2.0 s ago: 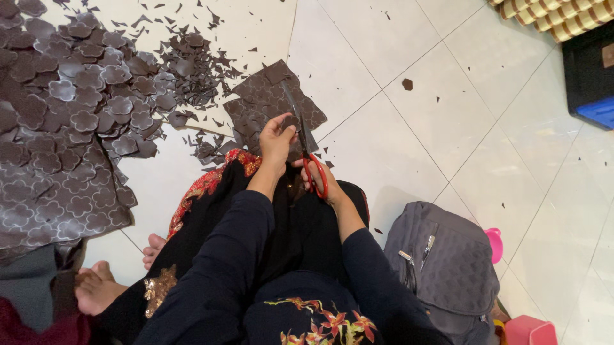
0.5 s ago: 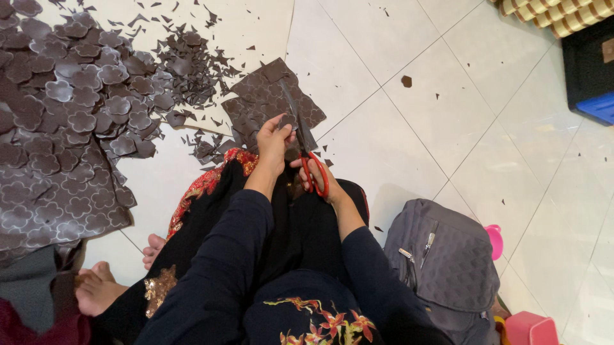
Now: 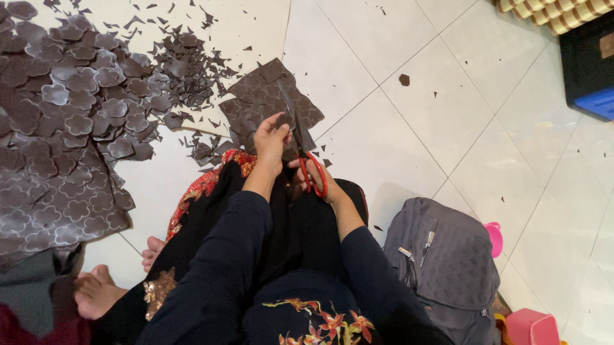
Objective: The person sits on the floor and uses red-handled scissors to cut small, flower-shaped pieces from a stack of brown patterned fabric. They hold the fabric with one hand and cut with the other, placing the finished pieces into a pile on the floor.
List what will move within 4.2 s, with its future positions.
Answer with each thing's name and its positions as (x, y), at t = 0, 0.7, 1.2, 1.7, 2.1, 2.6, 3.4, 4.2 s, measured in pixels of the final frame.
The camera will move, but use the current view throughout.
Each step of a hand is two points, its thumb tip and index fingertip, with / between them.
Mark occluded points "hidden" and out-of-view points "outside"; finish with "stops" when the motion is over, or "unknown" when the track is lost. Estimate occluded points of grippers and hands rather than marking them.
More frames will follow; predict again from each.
small brown flower-shaped fabric piece: (283, 121) (284, 123) (285, 121) (285, 121) (285, 121) (282, 126) (287, 132) (177, 108)
left hand: (287, 123)/(284, 112) (288, 126)/(285, 114) (289, 125)/(286, 113) (290, 125)/(287, 115) (289, 124)/(287, 115) (286, 126)/(282, 121) (279, 127)/(286, 117) (168, 98)/(158, 93)
right hand: (310, 158)/(292, 166) (311, 158)/(294, 170) (312, 157)/(297, 172) (313, 156)/(299, 171) (311, 156)/(300, 172) (321, 151)/(302, 166) stops

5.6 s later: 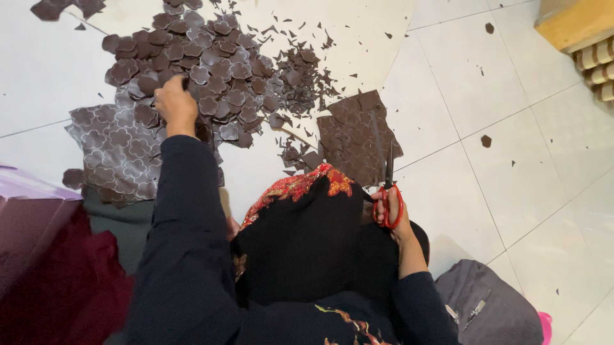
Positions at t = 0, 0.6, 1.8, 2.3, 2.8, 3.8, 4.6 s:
red-handled scissors: (389, 185) (390, 186) (422, 194) (420, 190) (420, 188) (416, 187) (420, 212)
brown flower-patterned fabric sheet: (360, 143) (360, 143) (362, 140) (363, 140) (364, 138) (368, 146) (374, 173)
left hand: (187, 89)/(181, 68) (163, 76)/(148, 58) (368, 179)/(360, 160) (242, 215)/(232, 228) (367, 173)/(355, 162) (351, 139)/(332, 116) (395, 211)/(397, 207)
right hand: (395, 189)/(375, 199) (393, 188)/(374, 198) (435, 192)/(408, 196) (426, 188)/(406, 194) (424, 188)/(405, 192) (417, 186)/(400, 190) (421, 212)/(400, 218)

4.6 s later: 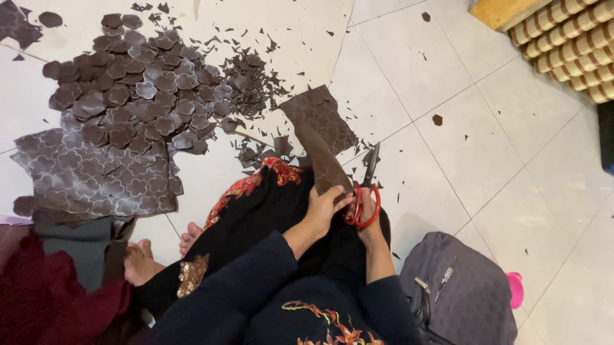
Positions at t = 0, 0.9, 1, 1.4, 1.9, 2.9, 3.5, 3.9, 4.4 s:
red-handled scissors: (366, 187) (408, 198) (412, 199) (376, 226) (367, 246) (364, 236) stops
brown flower-patterned fabric sheet: (323, 158) (356, 161) (357, 166) (336, 153) (338, 153) (353, 165) stops
left hand: (339, 187)/(342, 184) (353, 195)/(359, 185) (351, 189)/(358, 185) (344, 181)/(347, 178) (341, 177)/(347, 176) (353, 195)/(354, 188) stops
right hand: (366, 186)/(350, 195) (381, 196)/(393, 194) (382, 199)/(394, 196) (370, 229)/(362, 227) (359, 260)/(357, 256) (360, 250)/(351, 247) (374, 252)/(356, 251) (374, 252)/(357, 252) (370, 247)/(361, 256)

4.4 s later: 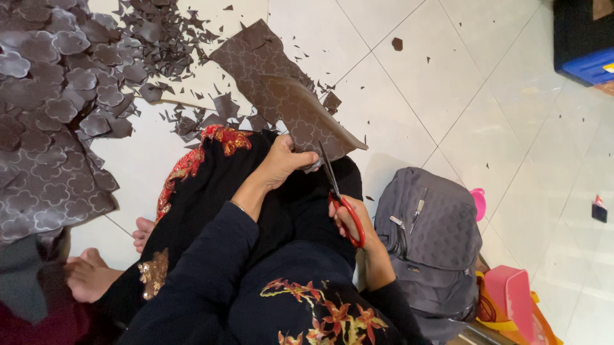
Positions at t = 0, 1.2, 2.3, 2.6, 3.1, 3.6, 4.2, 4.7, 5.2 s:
red-handled scissors: (338, 196) (343, 202) (331, 195) (325, 196) (323, 198) (324, 197) (328, 198) (370, 208) (368, 195)
brown flower-patterned fabric sheet: (310, 118) (321, 135) (328, 128) (325, 133) stops
left hand: (315, 155)/(318, 148) (313, 159)/(316, 156) (314, 147)/(324, 127) (317, 146)/(321, 128) (318, 150)/(324, 129) (318, 152)/(324, 130) (313, 148)/(321, 128) (315, 152)/(323, 129) (317, 152)/(325, 125)
right hand: (341, 207)/(334, 214) (339, 208)/(338, 222) (325, 202)/(321, 215) (322, 203)/(318, 216) (321, 204)/(313, 216) (323, 202)/(316, 219) (338, 208)/(325, 222) (369, 218)/(360, 225) (373, 207)/(369, 218)

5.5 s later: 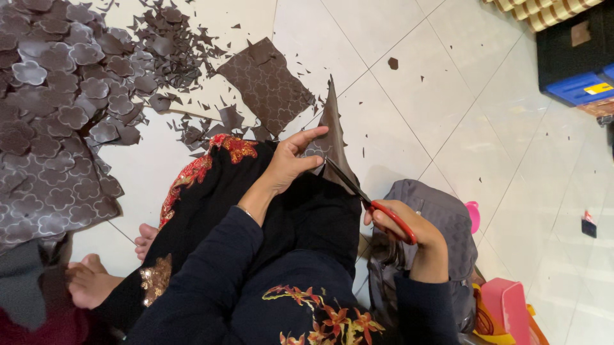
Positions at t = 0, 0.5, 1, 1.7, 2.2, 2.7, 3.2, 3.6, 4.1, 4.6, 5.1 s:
red-handled scissors: (370, 202) (368, 203) (363, 204) (349, 197) (349, 194) (351, 195) (355, 196) (355, 197) (350, 198) (350, 191) (346, 190)
brown flower-patterned fabric sheet: (332, 139) (333, 138) (337, 140) (346, 148) (347, 145) (347, 147) (348, 155) (349, 160) (354, 166) (349, 170) (348, 177)
left hand: (321, 163)/(326, 131) (322, 162)/(324, 124) (322, 164)/(326, 126) (325, 174)/(332, 134) (324, 170)/(329, 131) (324, 173)/(331, 132) (323, 177)/(334, 137) (321, 178)/(336, 139) (320, 180)/(339, 143) (321, 168)/(321, 144) (322, 160)/(324, 148)
right hand: (373, 212)/(368, 224) (375, 211)/(369, 227) (373, 212)/(357, 221) (360, 205)/(338, 214) (361, 200)/(337, 209) (364, 201)/(343, 212) (369, 201)/(353, 216) (369, 200)/(360, 219) (367, 204)/(348, 220) (365, 200)/(341, 211) (345, 198)/(334, 198)

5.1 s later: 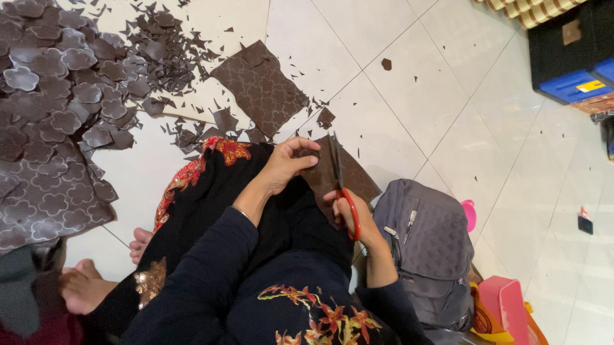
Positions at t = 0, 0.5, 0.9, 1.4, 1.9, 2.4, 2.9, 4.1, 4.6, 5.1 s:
red-handled scissors: (341, 190) (333, 189) (330, 191) (328, 191) (329, 191) (340, 189) (334, 191) (327, 189) stops
left hand: (317, 161)/(318, 148) (320, 162)/(319, 135) (319, 165)/(311, 135) (319, 165)/(312, 132) (317, 166)/(312, 129) (314, 158)/(315, 136) (308, 146)/(306, 140) (314, 157)/(315, 146) stops
right hand: (339, 198)/(329, 198) (333, 197)/(321, 197) (331, 199)/(319, 198) (331, 199)/(317, 201) (339, 203)/(325, 210) (348, 197)/(329, 201) (337, 195)/(323, 202) (326, 197)/(313, 197) (334, 196)/(318, 202) (335, 196)/(316, 202)

